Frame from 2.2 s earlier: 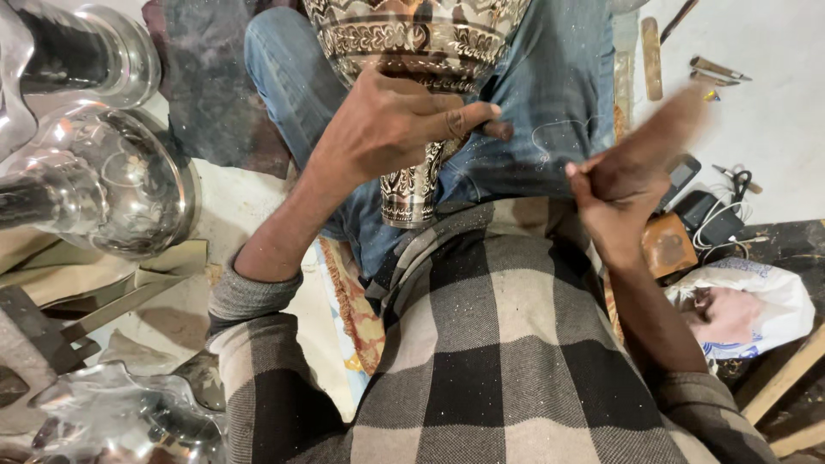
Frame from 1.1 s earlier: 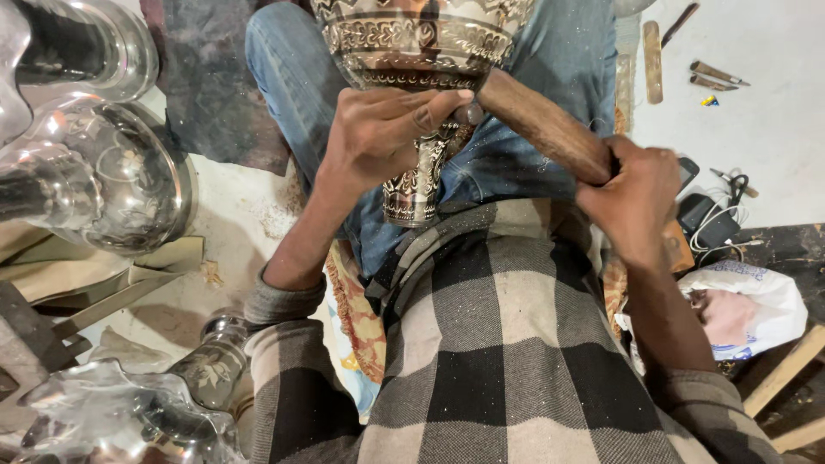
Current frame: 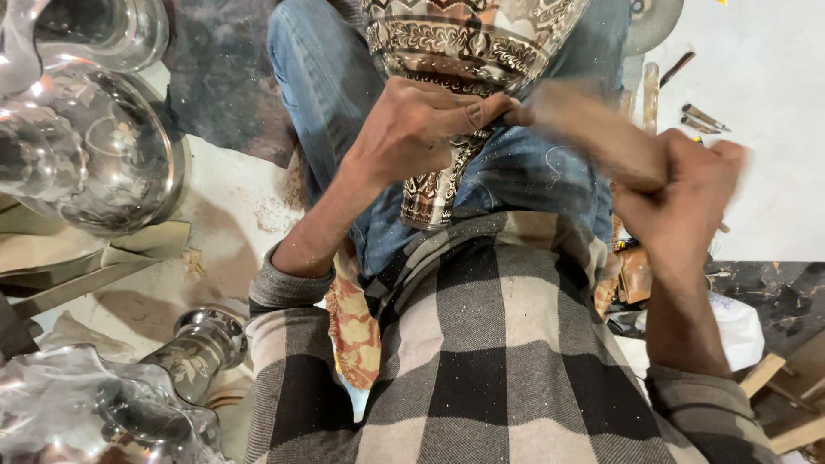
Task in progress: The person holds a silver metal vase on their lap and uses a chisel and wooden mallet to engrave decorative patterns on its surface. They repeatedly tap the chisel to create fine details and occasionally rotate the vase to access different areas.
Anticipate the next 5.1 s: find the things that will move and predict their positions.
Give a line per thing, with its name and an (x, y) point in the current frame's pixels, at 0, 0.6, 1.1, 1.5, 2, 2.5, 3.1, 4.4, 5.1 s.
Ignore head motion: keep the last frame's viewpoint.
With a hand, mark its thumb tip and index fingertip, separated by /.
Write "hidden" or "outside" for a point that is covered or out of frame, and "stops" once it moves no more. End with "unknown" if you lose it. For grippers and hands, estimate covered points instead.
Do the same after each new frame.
small metal chisel: (508, 117) (514, 126) (517, 139) (522, 145) (522, 139) (483, 107) (494, 106) (502, 115) (511, 123)
wooden mallet stick: (606, 139) (606, 142) (604, 168) (605, 167) (608, 170) (582, 144) (627, 99) (655, 133) (631, 152)
left hand: (452, 115)/(512, 95) (457, 117)/(519, 105) (458, 121)/(520, 120) (458, 120)/(525, 127) (470, 121)/(529, 118) (445, 112)/(486, 88) (456, 117)/(490, 87) (456, 119)/(504, 93) (462, 118)/(517, 105)
right hand: (618, 168)/(641, 176) (607, 195)/(625, 186) (604, 187)/(619, 175) (607, 210)/(630, 196) (609, 192)/(635, 189) (550, 190)/(567, 198) (647, 137)/(658, 119) (638, 170)/(662, 162) (631, 200)/(655, 180)

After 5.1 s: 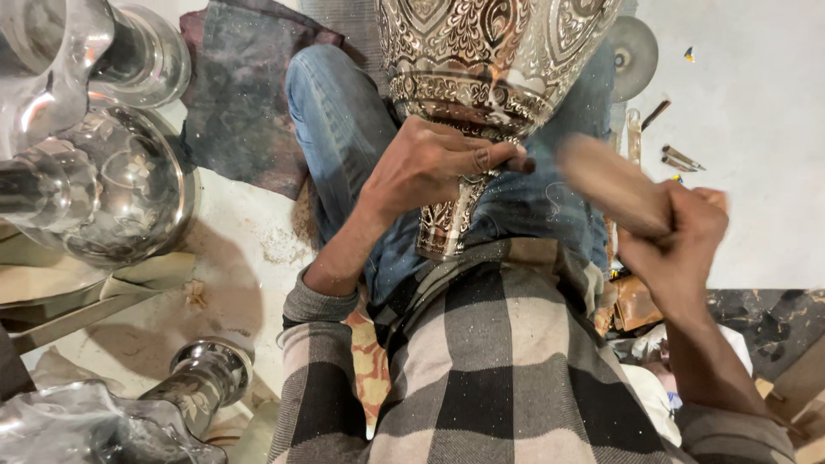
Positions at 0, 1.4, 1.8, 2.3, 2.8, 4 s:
small metal chisel: (512, 162) (487, 148) (490, 146) (495, 148) (495, 149) (507, 157)
wooden mallet stick: (619, 189) (640, 134) (613, 143) (668, 143) (612, 158) (761, 219)
left hand: (465, 157)/(519, 147) (452, 143)/(491, 127) (453, 149)/(491, 128) (458, 149)/(496, 131) (454, 150)/(498, 131) (464, 146)/(521, 146)
right hand: (621, 233)/(642, 215) (593, 186)/(615, 178) (633, 175)/(639, 164) (647, 184)/(671, 174) (638, 198)/(650, 182) (639, 193)/(671, 193)

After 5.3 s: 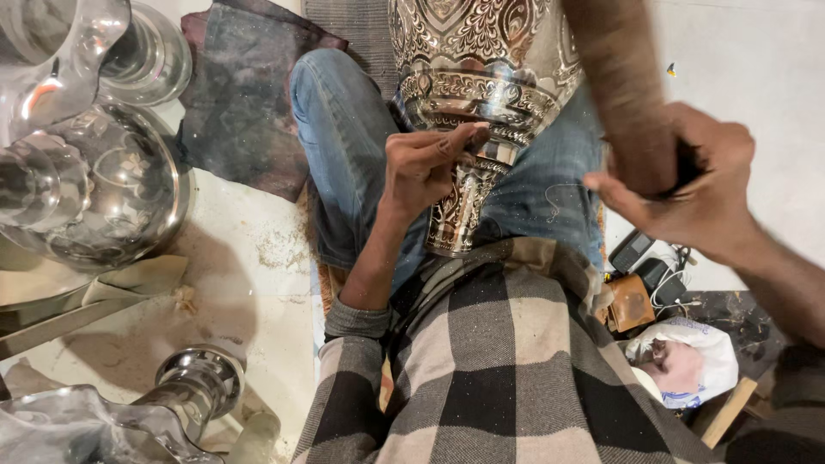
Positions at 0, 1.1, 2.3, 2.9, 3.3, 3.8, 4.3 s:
wooden mallet stick: (625, 90) (509, 116) (517, 129) (503, 110) (488, 104) (456, 66) (462, 92)
left hand: (455, 147)/(479, 122) (449, 152)/(480, 133) (458, 140)/(499, 132) (456, 133)/(481, 112) (459, 129)/(465, 112) (456, 131)/(470, 116) (455, 132)/(473, 118)
right hand: (594, 180)/(625, 158) (616, 176)/(618, 137) (607, 192)/(618, 152) (589, 191)/(602, 150) (570, 196)/(553, 146) (574, 172)/(587, 115) (589, 177)/(599, 134)

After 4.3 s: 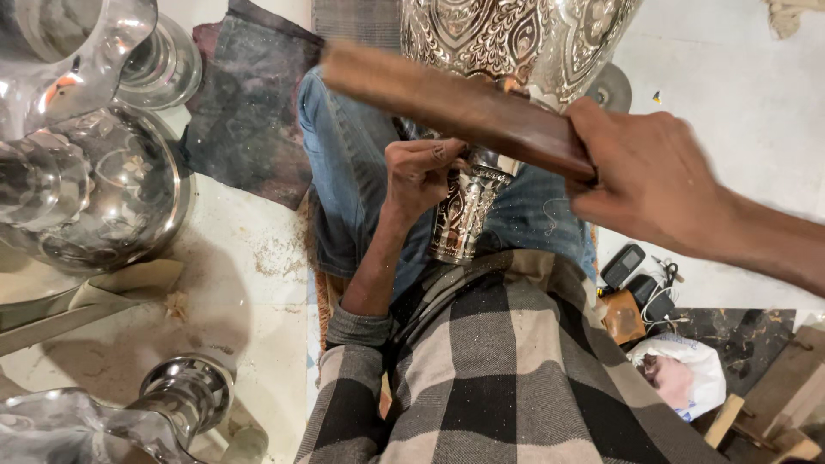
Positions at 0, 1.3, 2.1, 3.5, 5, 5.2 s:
wooden mallet stick: (464, 110) (477, 136) (498, 111) (478, 126) (477, 105) (480, 112)
left hand: (455, 148)/(473, 134) (460, 152)/(482, 148) (467, 137)/(481, 120) (460, 145)/(481, 126) (471, 131)/(491, 120) (470, 126)/(487, 116)
right hand: (584, 193)/(594, 153) (595, 185)/(601, 151) (604, 186)/(615, 144) (602, 171)/(613, 141) (590, 171)/(586, 117) (603, 174)/(607, 132)

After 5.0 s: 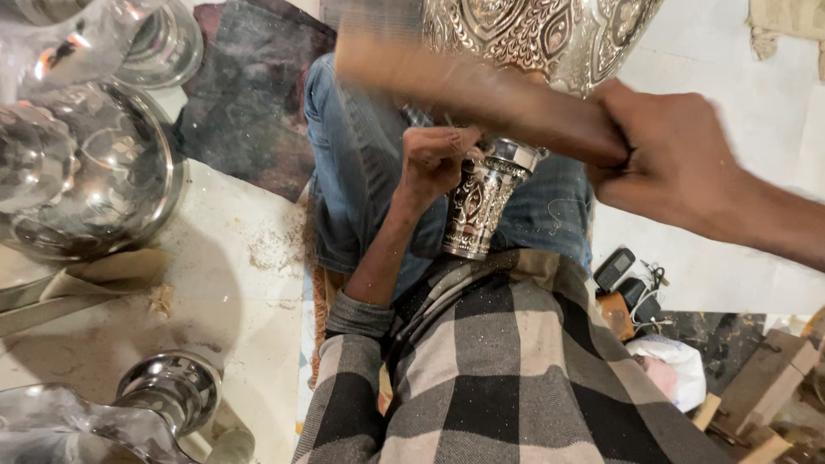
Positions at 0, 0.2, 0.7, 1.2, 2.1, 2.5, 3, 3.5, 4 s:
small metal chisel: (477, 144) (474, 140) (466, 135) (467, 132) (469, 141) (470, 148) (476, 144) (478, 145) (373, 126)
wooden mallet stick: (487, 103) (487, 112) (473, 98) (470, 84) (470, 103) (470, 103) (497, 108) (500, 113) (668, 75)
left hand: (476, 130)/(499, 119) (476, 125)/(496, 115) (474, 126)/(475, 101) (469, 124)/(473, 102) (467, 128)/(474, 110) (471, 123)/(488, 118) (485, 109)/(500, 109) (470, 121)/(493, 105) (382, 125)/(379, 84)
right hand: (596, 173)/(594, 120) (605, 178)/(611, 137) (598, 161)/(595, 119) (585, 148)/(599, 99) (590, 146)/(591, 109) (565, 158)/(575, 115) (615, 157)/(622, 113) (626, 164)/(635, 123) (640, 97)/(669, 93)

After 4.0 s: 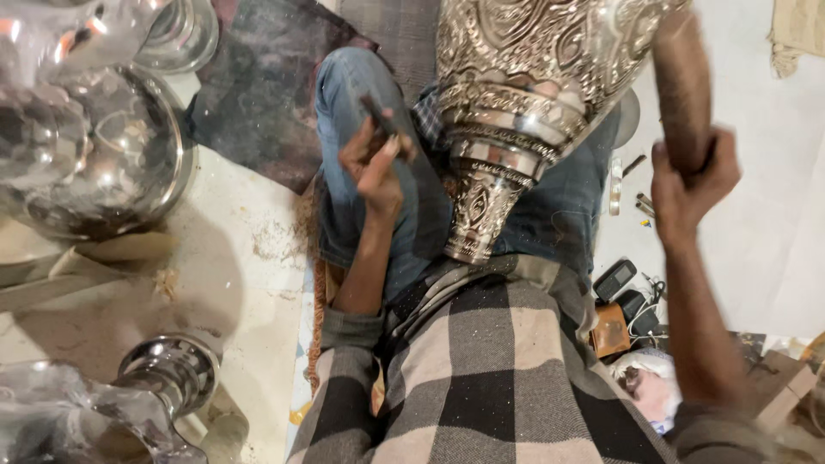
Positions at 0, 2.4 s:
wooden mallet stick: (683, 90) (625, 191)
right hand: (654, 110)/(684, 107) (548, 178)/(491, 165)

